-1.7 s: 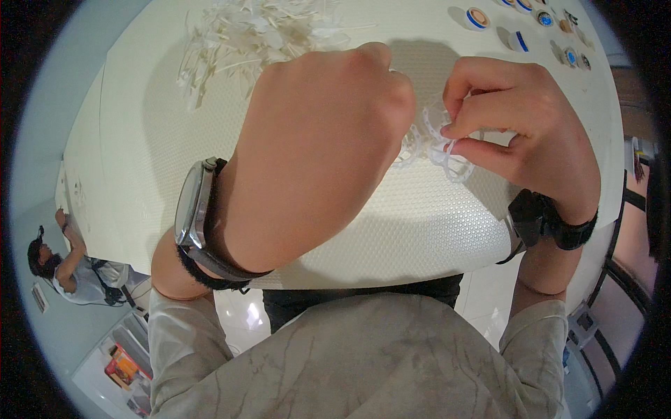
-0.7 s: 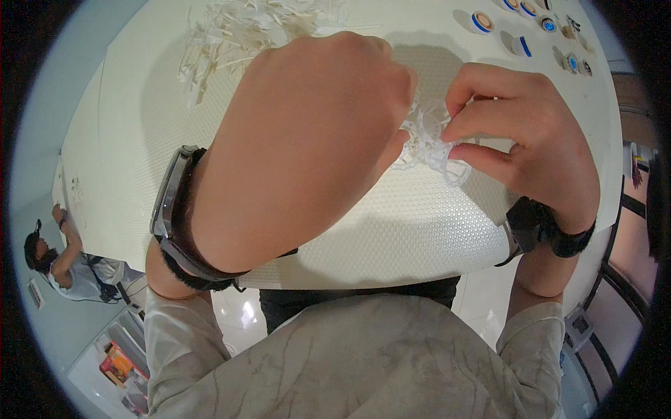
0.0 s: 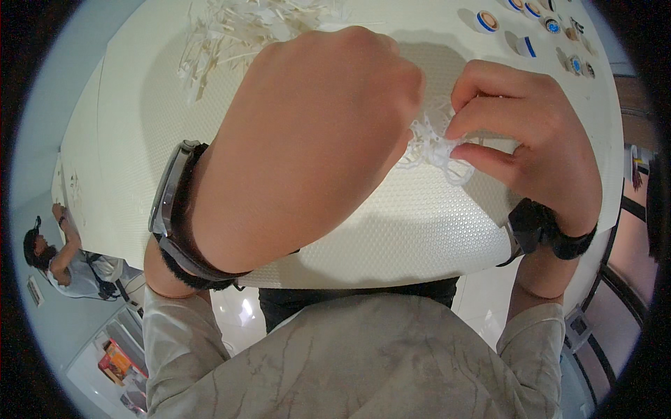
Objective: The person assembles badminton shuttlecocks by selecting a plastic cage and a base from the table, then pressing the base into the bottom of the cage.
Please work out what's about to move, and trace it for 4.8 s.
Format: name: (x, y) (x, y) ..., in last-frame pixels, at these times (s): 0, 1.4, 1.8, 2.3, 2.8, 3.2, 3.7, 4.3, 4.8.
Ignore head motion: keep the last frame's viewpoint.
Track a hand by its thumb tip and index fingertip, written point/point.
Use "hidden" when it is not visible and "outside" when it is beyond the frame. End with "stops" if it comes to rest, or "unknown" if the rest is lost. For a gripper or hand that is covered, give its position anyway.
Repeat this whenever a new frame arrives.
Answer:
white plastic shuttlecock cage: (453, 159) (439, 89) (449, 121) (449, 114) (445, 119) stops
white plastic shuttlecock cage: hidden (486, 92) (486, 92) (486, 92) (486, 92) (486, 92) (486, 92) (486, 92) (502, 109)
left hand: (378, 132)/(379, 103) (382, 130)/(382, 103) (380, 128)/(379, 101) (380, 130)/(377, 103) (388, 131)/(389, 103) (383, 124)/(387, 96) (390, 131)/(391, 103) (392, 125)/(395, 93) (392, 130)/(397, 101)
right hand: (466, 156)/(471, 133) (467, 97)/(473, 80) (472, 147)/(463, 120) (458, 131)/(457, 118) (451, 131)/(448, 120) (444, 132)/(444, 126) (446, 139)/(443, 137) (496, 133)/(496, 118) (506, 137)/(508, 111)

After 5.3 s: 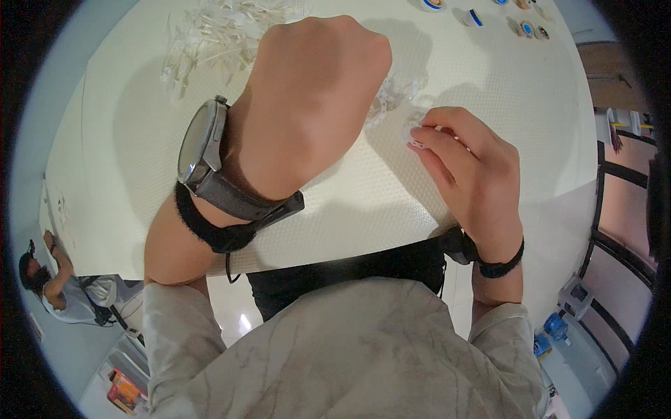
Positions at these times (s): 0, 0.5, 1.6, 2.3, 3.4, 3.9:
white plastic shuttlecock cage: (419, 130) (413, 132) (402, 133) stops
white plastic shuttlecock cage: hidden hidden (361, 68) (361, 68) (356, 66) (347, 71)
left hand: (354, 93)/(348, 72) (361, 88)/(348, 68) (375, 157)/(368, 83) (397, 202)/(393, 159) (392, 193)/(390, 139) (377, 199)/(380, 137)
right hand: (426, 154)/(428, 144) (412, 153)/(415, 141) (430, 173)/(406, 48) (484, 199)/(429, 77) (451, 168)/(426, 69) (452, 175)/(425, 76)

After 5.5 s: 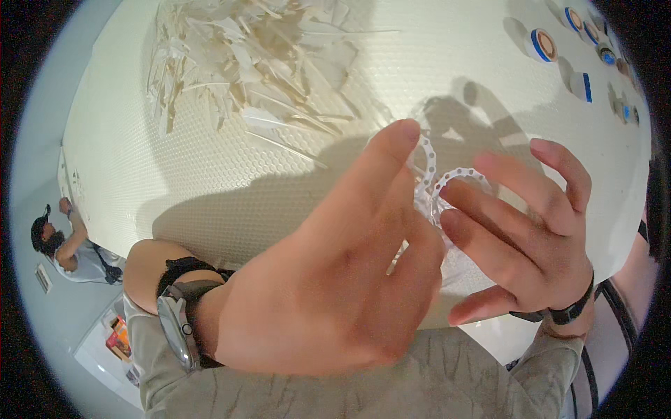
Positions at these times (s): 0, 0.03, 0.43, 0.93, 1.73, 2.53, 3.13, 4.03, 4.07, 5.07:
white plastic shuttlecock cage: (461, 196) (461, 196) (460, 191) (464, 185) (463, 178) stops
white plastic shuttlecock cage: (451, 262) (451, 262) (451, 262) (451, 262) (451, 262) (451, 262) (451, 262) (451, 262) (451, 262) (453, 245)
white plastic shuttlecock cage: (407, 159) (407, 159) (405, 161) (399, 149) (389, 158) (413, 140) (416, 127) (374, 153) (374, 153) (406, 160)
left hand: (356, 289)/(392, 240) (357, 289)/(392, 239) (369, 280)/(398, 244) (387, 303)/(415, 261) (339, 313)/(362, 319) (327, 302)/(349, 307) (334, 314)/(354, 316) (314, 292)/(314, 286) (325, 285)/(323, 271) (379, 248)/(403, 158)
right hand: (446, 330)/(458, 222) (446, 331)/(457, 222) (448, 320)/(459, 211) (452, 298)/(462, 199) (466, 320)/(460, 270) (473, 300)/(457, 243) (478, 294)/(467, 230) (491, 313)/(497, 292) (488, 306)/(501, 280) (463, 265)/(459, 251)

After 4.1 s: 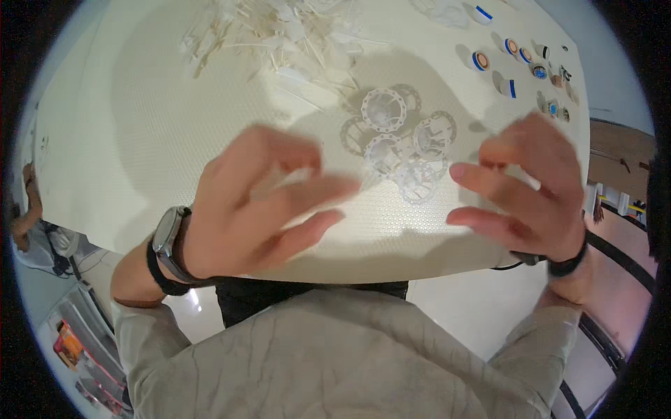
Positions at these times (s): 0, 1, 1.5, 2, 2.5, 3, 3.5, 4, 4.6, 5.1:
white plastic shuttlecock cage: (434, 136) (434, 136) (434, 136) (443, 148) (440, 147) (434, 146) (433, 154) stops
white plastic shuttlecock cage: (417, 181) (426, 195) (424, 194) (426, 195) (426, 195) (426, 195) (426, 195) (428, 198) (434, 201) (434, 202)
white plastic shuttlecock cage: (384, 109) (397, 123) stops
left hand: (325, 219)/(339, 189) (366, 199)/(398, 118) (362, 199)/(395, 118) (369, 197)/(400, 123) (366, 197)/(396, 127) (367, 196)/(395, 127) (370, 197)/(395, 126) (369, 199)/(396, 142) (372, 199)/(393, 151) (372, 201)/(396, 144)
right hand: (462, 233)/(471, 191) (431, 221)/(430, 200) (440, 235)/(441, 201) (466, 178)/(458, 158) (452, 173)/(447, 157) (450, 170)/(444, 154) (466, 194)/(478, 151) (425, 242)/(449, 190) (442, 236)/(459, 209) (440, 245)/(456, 205)

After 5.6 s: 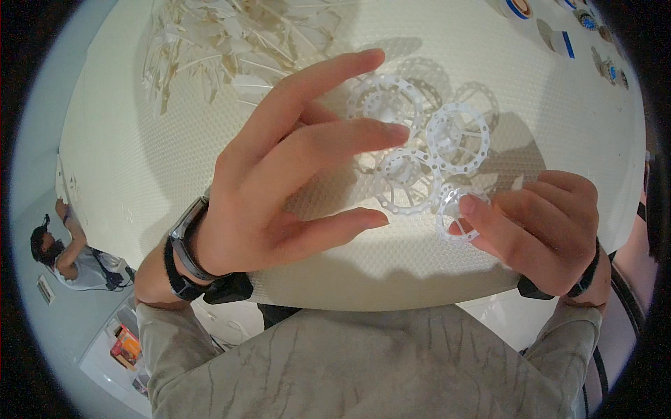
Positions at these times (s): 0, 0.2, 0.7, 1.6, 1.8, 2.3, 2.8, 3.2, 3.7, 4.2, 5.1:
white plastic shuttlecock cage: (386, 109) (389, 112) (386, 109) (391, 118) (391, 118) (388, 118) (391, 119) stops
left hand: (369, 220)/(385, 133) (369, 229)/(384, 106) (355, 233)/(339, 80) (347, 248)/(331, 86) (349, 245)/(334, 84) (350, 239)/(335, 83) stops
right hand: (473, 241)/(471, 205) (479, 232)/(476, 201) (487, 242)/(491, 215) (491, 236)/(510, 179) (485, 238)/(511, 189) (467, 241)/(520, 218) (471, 233)/(521, 206) (467, 235)/(518, 207) (470, 224)/(520, 200) (470, 218)/(520, 202) (481, 255)/(529, 206)

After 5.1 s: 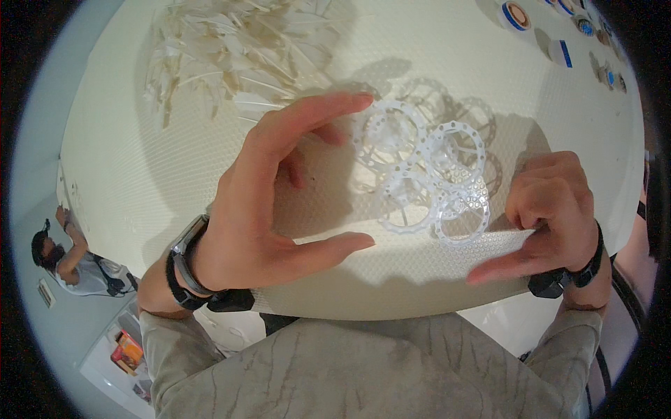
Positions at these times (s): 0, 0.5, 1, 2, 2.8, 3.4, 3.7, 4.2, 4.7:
white plastic shuttlecock cage: (390, 135) (393, 118) (393, 118) (348, 151) (349, 161) stops
white plastic shuttlecock cage: hidden hidden outside (492, 186) (478, 196) (477, 191) stops
left hand: (352, 249)/(331, 96) (353, 216)/(335, 77) (351, 204)/(329, 77) (324, 247)/(276, 101) (319, 264)/(273, 106) stops
right hand: (478, 264)/(524, 216) (572, 92)/(567, 99) outside (480, 201)/(472, 139) (472, 202)/(465, 132) (470, 205)/(461, 118) (466, 206)/(458, 118) (467, 201)/(455, 116) (468, 199)/(454, 114)

